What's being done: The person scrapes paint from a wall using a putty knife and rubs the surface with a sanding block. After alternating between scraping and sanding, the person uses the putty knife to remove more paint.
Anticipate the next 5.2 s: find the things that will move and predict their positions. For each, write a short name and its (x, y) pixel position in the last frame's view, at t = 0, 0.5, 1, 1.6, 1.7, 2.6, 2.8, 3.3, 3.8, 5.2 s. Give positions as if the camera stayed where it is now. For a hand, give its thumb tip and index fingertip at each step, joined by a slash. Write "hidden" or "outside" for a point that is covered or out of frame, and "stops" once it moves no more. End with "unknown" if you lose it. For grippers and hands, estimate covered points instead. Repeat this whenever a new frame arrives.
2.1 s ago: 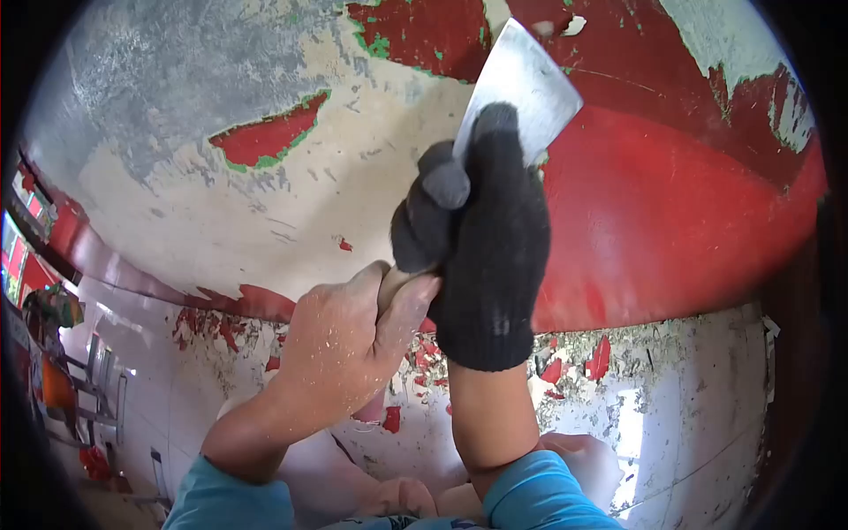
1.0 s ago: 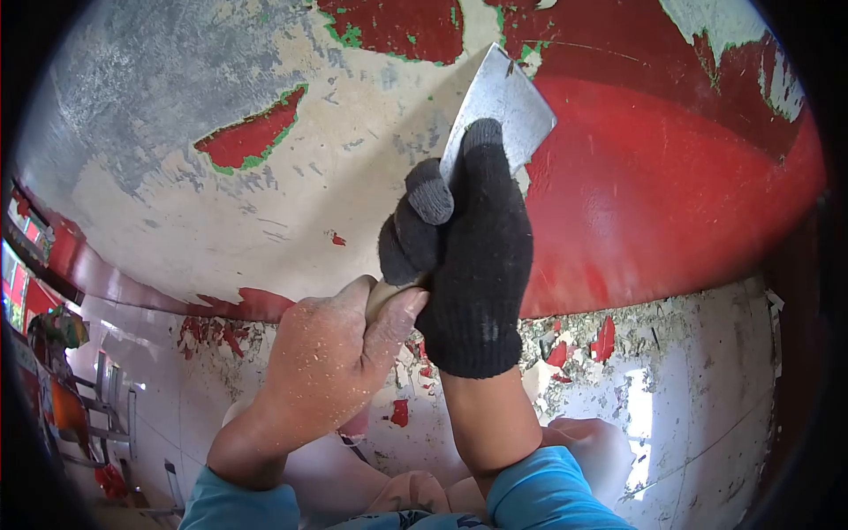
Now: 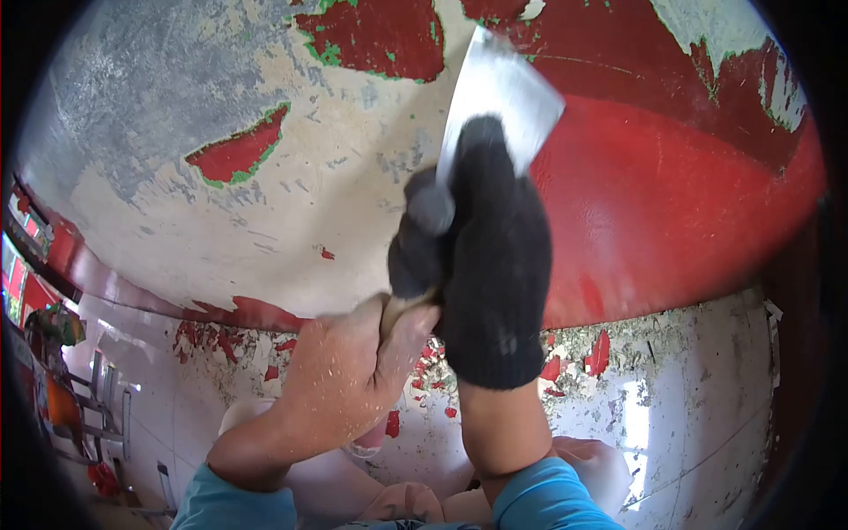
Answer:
metal putty knife with wooden handle: (496, 106) (498, 82) (466, 104) (531, 67) (517, 113) (481, 144) (493, 65) (461, 136) (462, 121) (467, 75)
left hand: (431, 329)/(417, 323) (427, 316)/(413, 316) (401, 324)/(387, 329) (462, 297)/(424, 302) (452, 324)/(407, 332) (460, 328)/(459, 327) (468, 292)/(463, 289) (444, 324)/(443, 322) (450, 316)/(454, 324) (460, 293)/(454, 317)
right hand: (493, 126)/(448, 186) (480, 113)/(445, 154) (462, 120)/(408, 173) (524, 95)/(481, 155) (515, 133)/(474, 179) (465, 167)/(457, 202) (473, 104)/(461, 159) (448, 160)/(426, 212) (442, 150)/(436, 203) (453, 108)/(441, 170)

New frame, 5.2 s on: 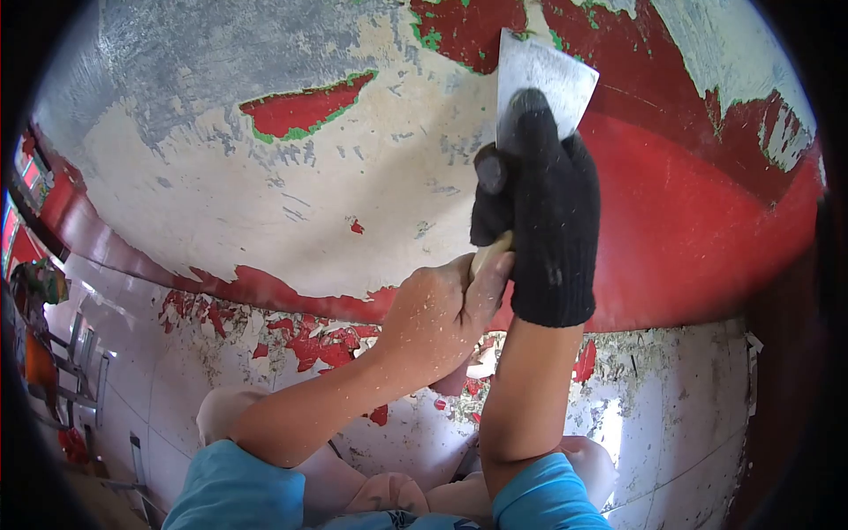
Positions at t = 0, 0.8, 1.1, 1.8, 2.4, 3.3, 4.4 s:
metal putty knife with wooden handle: (541, 85) (545, 70) (554, 48) (554, 80) (563, 98) (515, 121) (505, 110)
left hand: (507, 264)/(488, 292) (511, 256)/(497, 283) (515, 238)/(502, 273) (522, 267)/(504, 290) (552, 273)/(546, 274) (501, 286)/(500, 279) (483, 286)/(482, 287)
right hand: (531, 108)/(508, 156) (536, 80)/(515, 139) (549, 62)/(526, 113) (546, 95)/(525, 140) (551, 104)/(541, 154) (506, 137)/(488, 191) (497, 133)/(480, 175)

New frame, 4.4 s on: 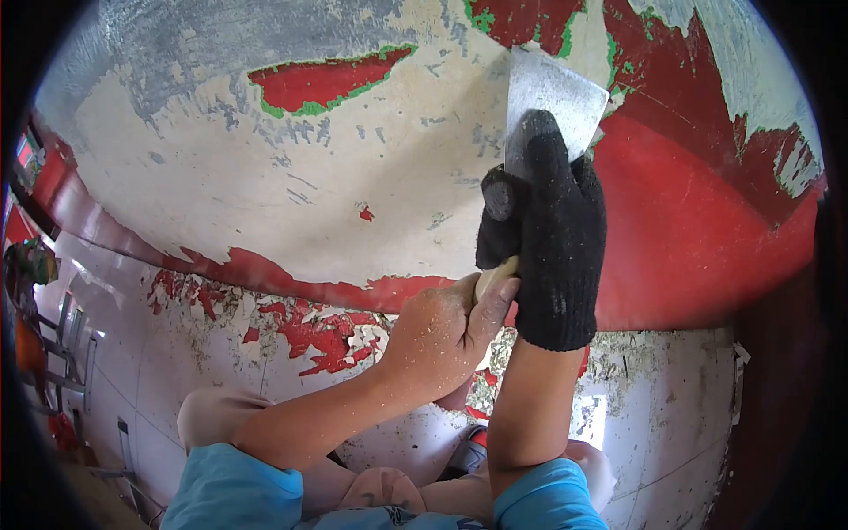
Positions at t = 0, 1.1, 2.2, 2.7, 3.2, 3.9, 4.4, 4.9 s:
metal putty knife with wooden handle: (549, 106) (534, 97) (523, 86) (499, 96) (481, 70) (459, 74) (481, 67) (533, 99)
left hand: (509, 289)/(501, 287) (495, 278)/(495, 276) (479, 273)/(466, 298) (450, 281)/(434, 315) (414, 265)/(390, 309) (367, 261)/(346, 281) (393, 269)/(366, 282) (480, 286)/(463, 302)
right hand: (542, 130)/(517, 172) (532, 115)/(505, 168) (509, 101)/(488, 158) (492, 106)/(457, 162) (473, 86)/(430, 153) (457, 84)/(393, 144) (476, 87)/(413, 153) (528, 123)/(494, 180)

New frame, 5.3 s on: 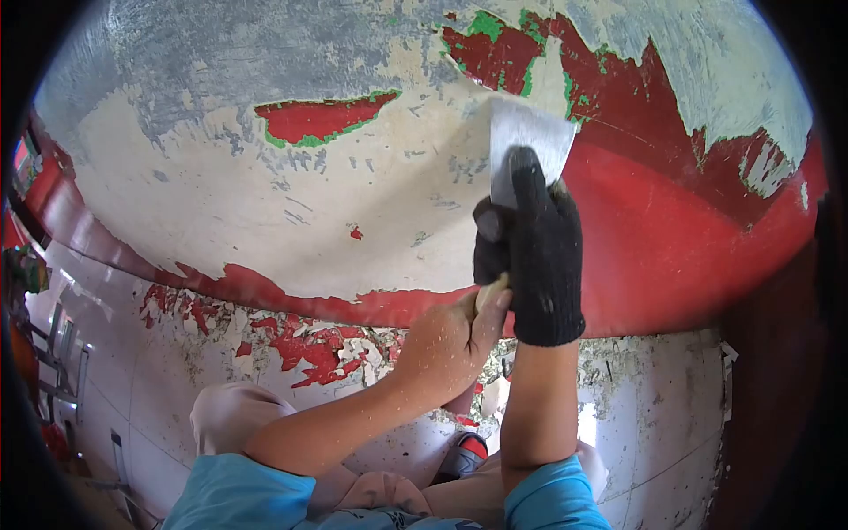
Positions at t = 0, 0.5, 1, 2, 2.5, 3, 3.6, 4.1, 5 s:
metal putty knife with wooden handle: (527, 140) (553, 113) (562, 130) (550, 153) (561, 102) (543, 133) (553, 119) (556, 106) (527, 134)
left hand: (501, 290)/(491, 303) (565, 275)/(566, 271) (562, 286)/(565, 282) (532, 304)/(525, 310) (530, 264)/(511, 288) (512, 296)/(493, 324) (529, 282)/(511, 301) (530, 269)/(505, 303) (495, 295)/(482, 298)
right hand: (525, 155)/(503, 201) (544, 124)/(542, 167) (559, 136)/(549, 182) (542, 168)/(526, 193) (553, 116)/(528, 151) (541, 148)/(512, 186) (550, 135)/(525, 173) (554, 120)/(529, 154) (522, 149)/(496, 184)

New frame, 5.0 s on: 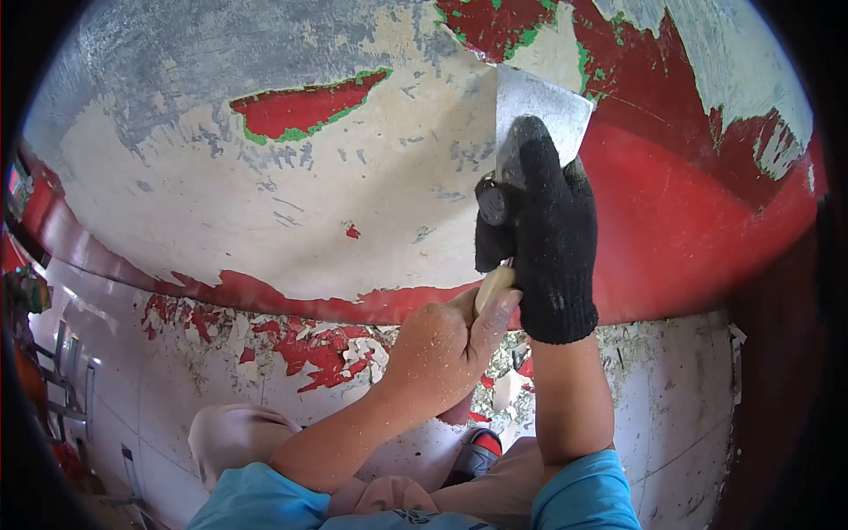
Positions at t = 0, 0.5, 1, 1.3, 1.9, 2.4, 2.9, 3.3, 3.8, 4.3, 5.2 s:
metal putty knife with wooden handle: (538, 114) (539, 114) (534, 85) (517, 112) (511, 63) (490, 79) (492, 104) (503, 98) (522, 98) (537, 76) (550, 70)
left hand: (510, 296)/(494, 297) (507, 298)/(487, 303) (496, 277)/(482, 297) (482, 291)/(467, 307) (480, 265)/(471, 289) (459, 280)/(445, 314) (460, 289)/(438, 324) (472, 288)/(450, 321) (493, 291)/(463, 326) (513, 277)/(484, 307) (525, 269)/(492, 312)
right hand: (535, 130)/(506, 171) (532, 128)/(503, 169) (529, 92)/(497, 145) (507, 128)/(479, 181) (493, 91)/(474, 143) (478, 100)/(448, 158) (484, 111)/(455, 182) (501, 103)/(463, 182) (514, 100)/(483, 181) (534, 88)/(506, 151) (543, 75)/(517, 146)

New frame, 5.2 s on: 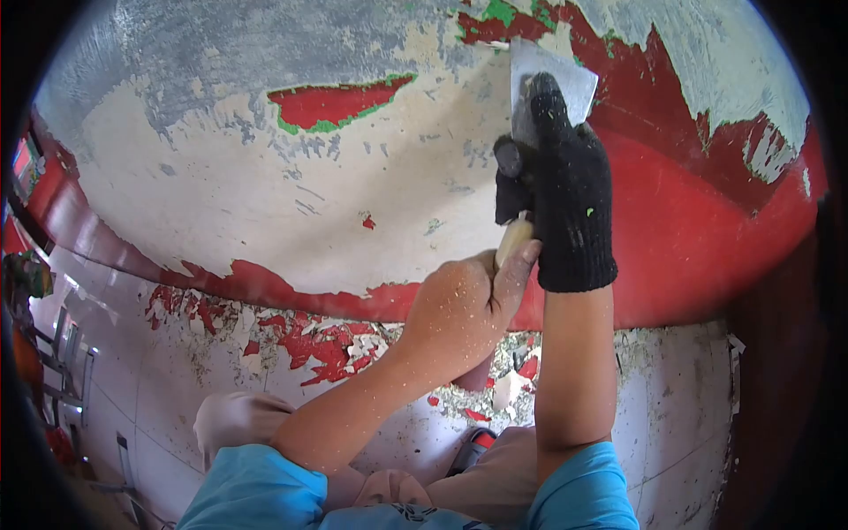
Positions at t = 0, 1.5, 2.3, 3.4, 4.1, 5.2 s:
metal putty knife with wooden handle: (550, 79) (523, 96) (509, 118) (466, 96) (450, 64) (441, 139)
left hand: (528, 249)/(498, 294) (492, 248)/(475, 277) (466, 268)/(476, 275) (417, 249)/(404, 297) (378, 218)/(360, 256) (386, 264)/(369, 301)
right hand: (543, 83)/(522, 142) (511, 120)/(485, 154) (499, 137)/(480, 169) (455, 101)/(428, 142) (439, 72)/(400, 117) (422, 164)/(387, 197)

